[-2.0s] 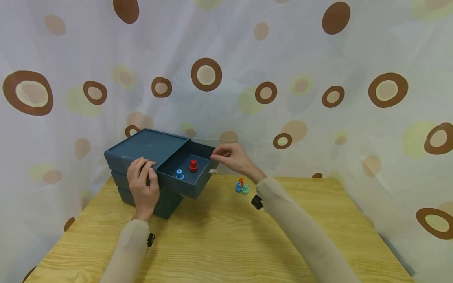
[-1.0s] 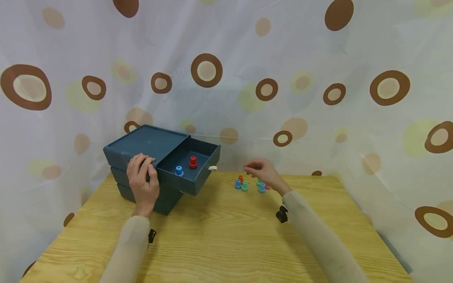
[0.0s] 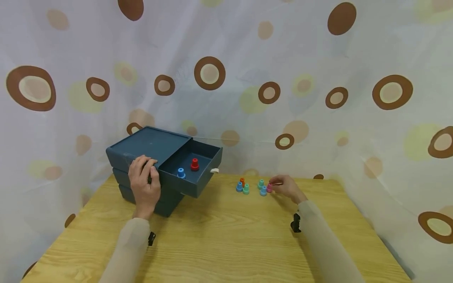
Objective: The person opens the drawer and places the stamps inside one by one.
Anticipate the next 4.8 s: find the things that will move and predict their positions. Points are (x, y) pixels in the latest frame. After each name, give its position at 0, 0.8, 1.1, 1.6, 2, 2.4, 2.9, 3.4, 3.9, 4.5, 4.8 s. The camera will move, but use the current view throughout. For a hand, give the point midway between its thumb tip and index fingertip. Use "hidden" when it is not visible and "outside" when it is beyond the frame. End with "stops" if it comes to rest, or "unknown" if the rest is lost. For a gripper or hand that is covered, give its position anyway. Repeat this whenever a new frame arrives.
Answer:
pink stamp: (270, 189) (272, 190) (272, 186) (272, 180) (270, 176) (265, 170) (251, 165) (239, 160) (231, 154) (219, 146) (212, 144)
right hand: (272, 182) (274, 187) (274, 182) (274, 176) (271, 172) (266, 166) (254, 161) (242, 156) (234, 149) (223, 142) (215, 141)

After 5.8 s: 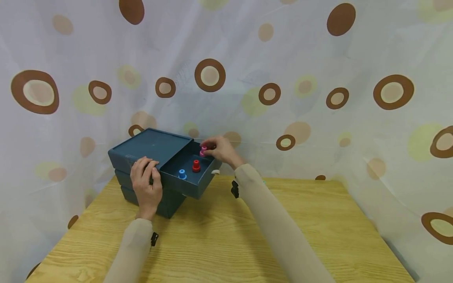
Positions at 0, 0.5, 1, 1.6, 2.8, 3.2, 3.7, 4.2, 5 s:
dark teal drawer with white handle: (193, 168) (193, 168) (193, 168) (193, 168) (192, 169) (192, 169) (189, 167) (186, 166) (182, 163)
right hand: (209, 149) (207, 149) (212, 147) (221, 157) (221, 167) (219, 169) (213, 169) (206, 167) (195, 163)

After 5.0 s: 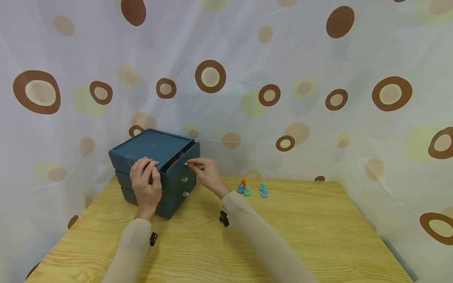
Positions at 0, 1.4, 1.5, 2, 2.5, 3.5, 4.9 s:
dark teal drawer with white handle: (180, 182) (180, 182) (180, 182) (180, 181) (183, 181) (187, 183) (191, 185)
right hand: (195, 164) (193, 175) (192, 176) (191, 179) (195, 180) (205, 185) (215, 189)

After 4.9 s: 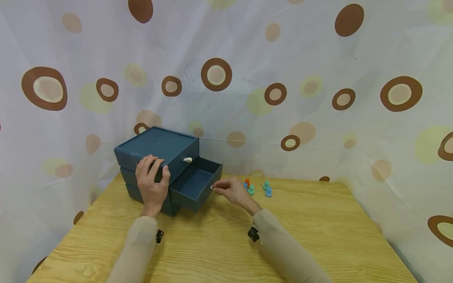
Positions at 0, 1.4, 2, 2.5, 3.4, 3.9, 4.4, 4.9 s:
right hand: (219, 188) (224, 189) (235, 188) (247, 186) (271, 179) (272, 184) (272, 187) (271, 189)

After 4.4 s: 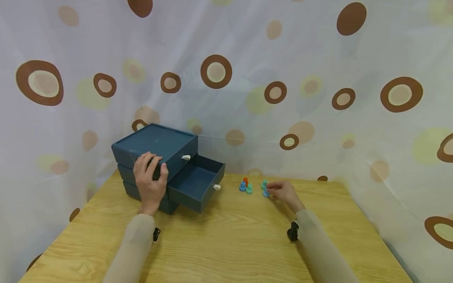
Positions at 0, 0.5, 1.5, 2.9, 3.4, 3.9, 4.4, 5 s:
light blue stamp: (266, 193) (266, 193) (261, 190) (242, 176) (231, 168) (218, 166) (206, 169) (200, 173)
right hand: (270, 186) (270, 188) (265, 184) (245, 170) (235, 163) (223, 161) (212, 165) (205, 169)

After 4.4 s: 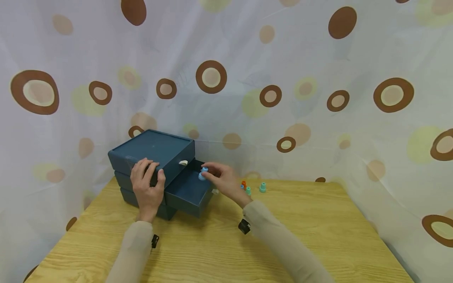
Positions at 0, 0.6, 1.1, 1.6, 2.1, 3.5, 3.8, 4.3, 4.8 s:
light blue stamp: (203, 174) (197, 178) (191, 180) (188, 184) (187, 187) (186, 193) stops
right hand: (209, 169) (202, 174) (195, 176) (193, 181) (192, 184) (208, 174) (218, 172) (232, 176) (245, 177)

